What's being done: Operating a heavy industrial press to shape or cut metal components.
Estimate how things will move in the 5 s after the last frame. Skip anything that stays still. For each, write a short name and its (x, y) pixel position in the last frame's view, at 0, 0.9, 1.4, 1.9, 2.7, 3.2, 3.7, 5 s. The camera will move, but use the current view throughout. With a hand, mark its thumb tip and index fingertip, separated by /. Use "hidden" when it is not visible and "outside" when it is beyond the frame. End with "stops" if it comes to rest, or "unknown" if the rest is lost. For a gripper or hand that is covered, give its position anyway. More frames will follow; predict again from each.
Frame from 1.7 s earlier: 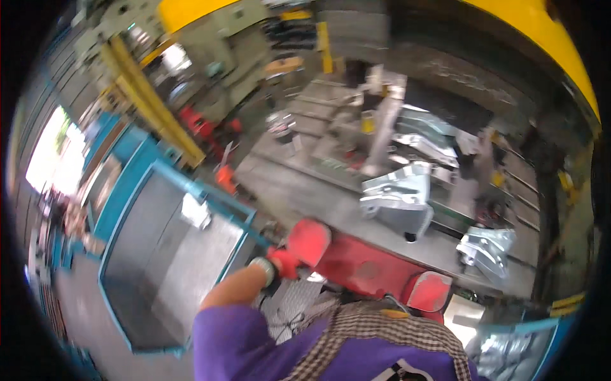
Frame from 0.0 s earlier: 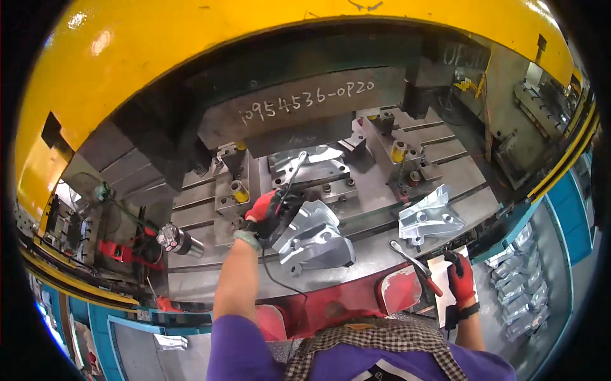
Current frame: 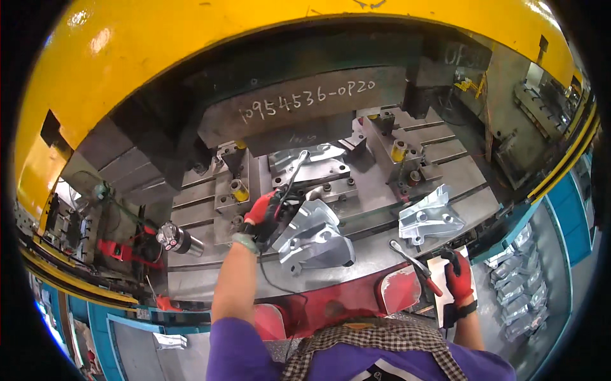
red-handled metal tongs: (291, 178) (226, 261) (83, 231) stops
stack of stamped metal brackets: (315, 240) (315, 240) (315, 240) (330, 256) (303, 305) (222, 368) outside (176, 357)
stamped metal bracket: (305, 156) (305, 230) (305, 230) (328, 245) (300, 289) (229, 358) (229, 377) (188, 354)
left hand: (282, 201)/(288, 195) (226, 284)/(241, 285) (165, 238)/(176, 226) (307, 243)/(299, 228) (286, 302)/(277, 284) (231, 369)/(230, 361) outside/(236, 380) (201, 367)/(203, 367)
right hand: (448, 267)/(447, 254) (353, 241)/(353, 219) (349, 289)/(337, 289) (351, 268)/(337, 261) (322, 292)/(315, 279) (218, 343)/(216, 349) (207, 362)/(215, 370) (226, 360)/(233, 356)

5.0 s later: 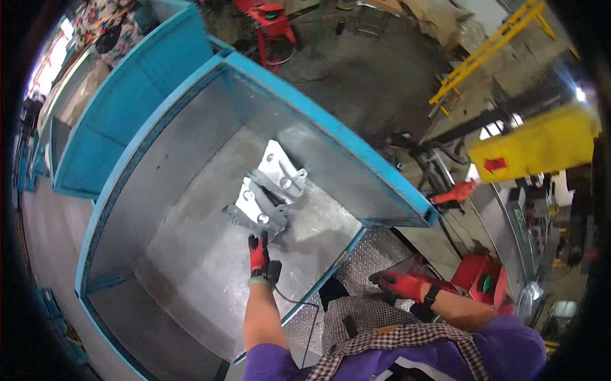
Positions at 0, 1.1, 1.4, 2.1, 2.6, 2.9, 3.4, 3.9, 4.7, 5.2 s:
red-handled metal tongs: hidden hidden hidden (542, 275) (518, 275) (518, 272) (511, 272) (480, 314) (480, 309) (486, 312)
red-handled metal tongs: hidden (493, 306) (497, 297) (510, 313) (518, 285) (525, 232) (526, 221) (470, 326) (464, 319) (469, 323)
stamped metal bracket: (529, 299) (529, 299) (529, 299) (537, 303) (550, 271) (552, 224) (550, 218) (554, 228) stops
left hand: (264, 239)/(256, 235) (571, 251)/(571, 232) unknown
right hand: (381, 284)/(377, 278) (505, 319)/(499, 317) (507, 315)/(499, 316) (519, 324)/(514, 326) (528, 302)/(525, 298) (539, 252)/(530, 244) (538, 237)/(531, 237) (486, 340)/(492, 328) (481, 332)/(486, 320) (488, 338)/(491, 328)

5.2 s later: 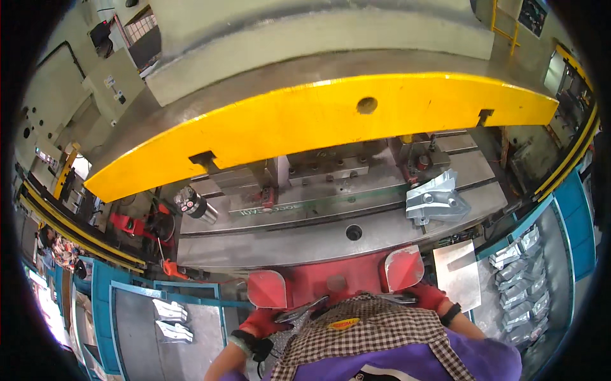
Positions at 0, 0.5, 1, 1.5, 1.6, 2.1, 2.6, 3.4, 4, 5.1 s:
red-handled metal tongs: (300, 311) (317, 162) (308, 179) (300, 255) (299, 253) (282, 265) (298, 314) (297, 310) (308, 263) (296, 242)
red-handled metal tongs: (387, 299) (407, 259) (444, 233) (393, 205) (363, 186) (330, 157) (388, 300) (383, 298) (386, 288) (437, 230)
stamped metal bracket: (321, 138) (321, 135) (325, 139) (308, 216) stops
stamped metal bracket: (435, 201) (435, 201) (437, 198) (369, 166) (340, 149) (314, 136) (321, 138) (321, 138) (321, 138) (312, 198)
stamped metal bracket: hidden hidden hidden (435, 201) (435, 201) (435, 201) (435, 201) (435, 201) (435, 201) (417, 192)
left hand: (289, 327)/(287, 312) (317, 179)/(322, 178) (296, 196)/(307, 201) (298, 273)/(309, 273) (296, 275)/(308, 275) (276, 294)/(285, 286) (285, 328)/(284, 310) (287, 322)/(285, 302) (295, 284)/(296, 276) (286, 263)/(300, 267)
right hand: (406, 307)/(403, 291) (415, 281)/(404, 281) (451, 248)/(443, 252) (407, 216)/(397, 222) (379, 196)/(368, 202) (333, 166)/(340, 172) (401, 311)/(398, 295) (397, 306)/(396, 287) (402, 304)/(400, 291) (446, 243)/(440, 252)

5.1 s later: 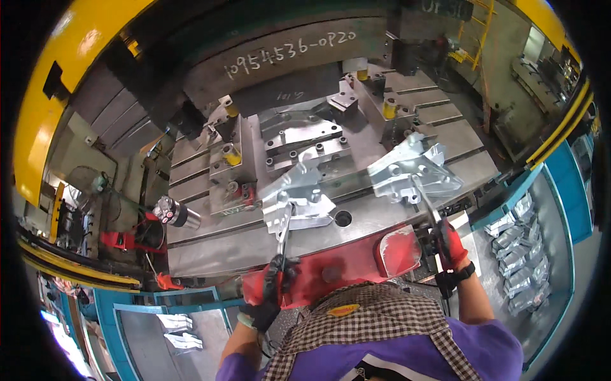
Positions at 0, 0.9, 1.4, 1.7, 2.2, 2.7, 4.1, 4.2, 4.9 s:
red-handled metal tongs: (284, 238) (290, 268) (299, 306) (297, 304) (296, 304) (292, 252) (285, 243) (285, 245) (301, 263)
red-handled metal tongs: (430, 207) (317, 145) (384, 280) (377, 281) (377, 280) (384, 265) (328, 154) (317, 149) (312, 143)
stamped metal bracket: (294, 190) (295, 207) (295, 207) (295, 207) (295, 207) (295, 207) hidden hidden hidden
stamped metal bracket: (406, 170) (289, 119) (293, 127) (293, 127) (293, 127) (293, 127) (288, 207) (295, 213) (295, 213)
stamped metal bracket: hidden (425, 176) (425, 176) (425, 176) (425, 176) (425, 176) (307, 125) (297, 122) (293, 121)
left hand: (277, 263)/(292, 264) (285, 302)/(289, 291) (290, 323)/(285, 304) (287, 319)/(284, 302) (290, 319)/(284, 300) (284, 266)/(291, 264) (287, 274)/(296, 268) (283, 277)/(292, 271) (288, 296)/(300, 290)
right hand: (441, 219)/(435, 228) (324, 158)/(329, 155) (404, 291)/(399, 270) (399, 285)/(393, 270) (394, 285)/(390, 266) (401, 281)/(398, 271) (346, 163)/(338, 169) (328, 154)/(327, 158) (322, 141)/(311, 156)

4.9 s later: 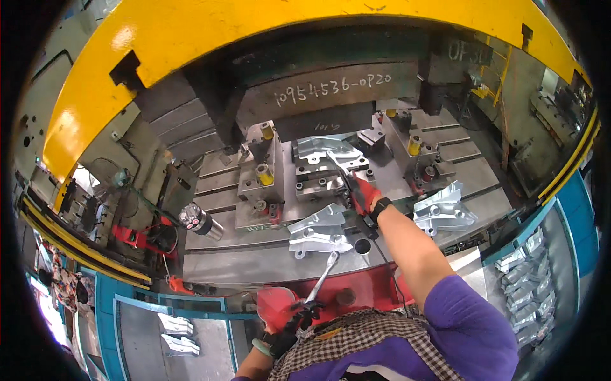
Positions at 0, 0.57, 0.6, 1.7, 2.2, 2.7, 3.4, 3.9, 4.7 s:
red-handled metal tongs: (320, 283) (315, 314) (315, 318) (308, 324) (314, 321) (327, 174) (308, 257) (302, 266) (308, 329)
red-handled metal tongs: (342, 172) (337, 180) (343, 191) (389, 309) (395, 309) (422, 268) (453, 240) (350, 180) (390, 312)
stamped metal bracket: (327, 150) (329, 148) (329, 148) hidden hidden (330, 149) (325, 214) (323, 232) (323, 232)
stamped metal bracket: (443, 211) (443, 211) (443, 211) (443, 211) (443, 211) (443, 211) (442, 207) (331, 151) (334, 155)
left hand: (304, 312)/(315, 308) (302, 336)/(305, 325) (302, 338)/(303, 325) (298, 334)/(296, 318) (297, 340)/(298, 326) (327, 183)/(333, 189) (298, 279)/(311, 280) (294, 294)/(306, 289) (297, 342)/(298, 324)
right hand: (351, 172)/(339, 185) (355, 195)/(358, 191) (359, 203)/(359, 197) (404, 316)/(404, 295) (414, 318)/(412, 303) (430, 288)/(420, 288) (461, 257)/(454, 264) (366, 187)/(360, 191) (412, 321)/(405, 305)

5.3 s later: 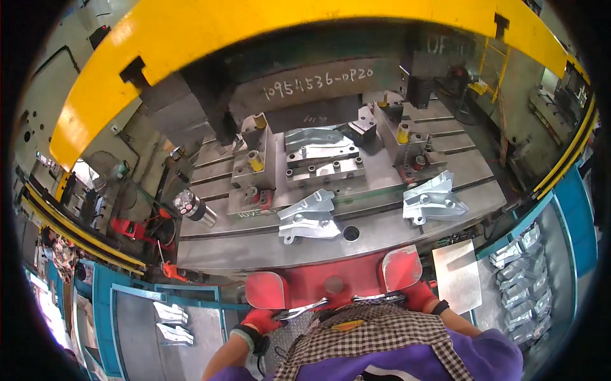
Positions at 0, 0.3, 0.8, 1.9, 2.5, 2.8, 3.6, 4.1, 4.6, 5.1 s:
red-handled metal tongs: (298, 311) (297, 311) (304, 291) (292, 234) (297, 247) (295, 267) (296, 311) (297, 311) (306, 294) (313, 162)
red-handled metal tongs: (380, 299) (381, 298) (385, 295) (442, 232) (341, 163) (334, 160) (377, 298) (378, 299) (381, 294) (420, 255)
stamped metal bracket: (318, 138) (318, 138) (318, 138) (306, 191) (309, 216) stops
stamped metal bracket: (433, 200) (433, 200) (433, 200) (424, 193) (324, 139) (317, 139) stops
left hand: (284, 325)/(283, 310) (286, 323)/(285, 307) (274, 296)/(282, 285) (279, 255)/(295, 259) (286, 279)/(294, 273) (279, 299)/(284, 290) (281, 323)/(281, 308) (282, 323)/(282, 308) (286, 311)/(285, 299) (313, 174)/(318, 175)
right hand: (396, 305)/(395, 287) (397, 303)/(396, 286) (402, 307)/(397, 293) (455, 244)/(439, 253) (351, 167)/(342, 177) (339, 168)/(346, 170) (395, 305)/(392, 291) (394, 303)/(393, 288) (397, 307)/(395, 294) (427, 275)/(414, 278)

